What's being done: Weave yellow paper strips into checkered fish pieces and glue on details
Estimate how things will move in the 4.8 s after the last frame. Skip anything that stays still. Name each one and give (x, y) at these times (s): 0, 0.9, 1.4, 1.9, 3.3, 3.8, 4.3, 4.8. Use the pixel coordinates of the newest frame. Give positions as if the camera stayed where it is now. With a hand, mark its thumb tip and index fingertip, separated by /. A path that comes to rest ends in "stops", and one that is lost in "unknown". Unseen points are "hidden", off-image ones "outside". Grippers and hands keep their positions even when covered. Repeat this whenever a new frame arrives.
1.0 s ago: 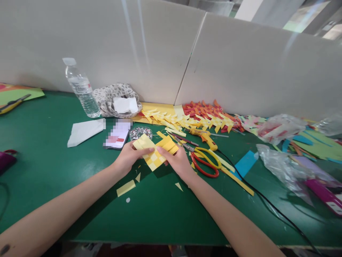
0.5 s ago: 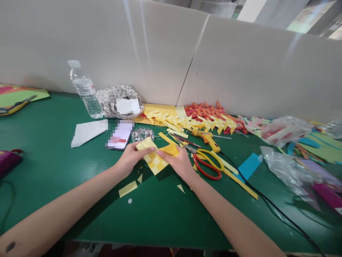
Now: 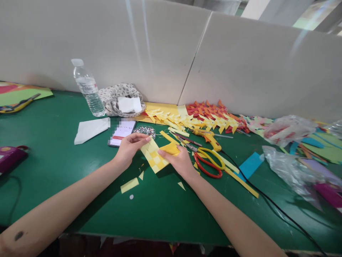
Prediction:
woven yellow checkered paper piece: (158, 155) (160, 166) stops
left hand: (150, 139)/(148, 138) (161, 168)/(150, 170) (163, 172)/(151, 170) (163, 171)/(152, 168) (163, 172)/(165, 164) (163, 173)/(166, 164) (162, 173)/(165, 164) (164, 174)/(158, 173)
right hand: (159, 152)/(161, 150) (160, 160)/(168, 163) (166, 158)/(166, 150) (174, 157)/(172, 150) (179, 170)/(171, 165) (179, 171)/(171, 167) (176, 178)/(170, 178) (175, 176)/(168, 179)

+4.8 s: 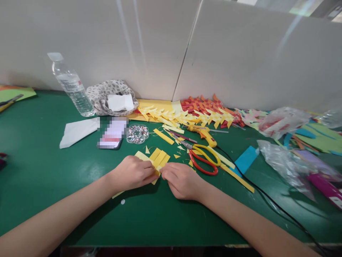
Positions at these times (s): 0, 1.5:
left hand: (157, 174)/(151, 173) (148, 158)/(153, 155)
right hand: (168, 177)/(162, 179) (166, 172)/(155, 171)

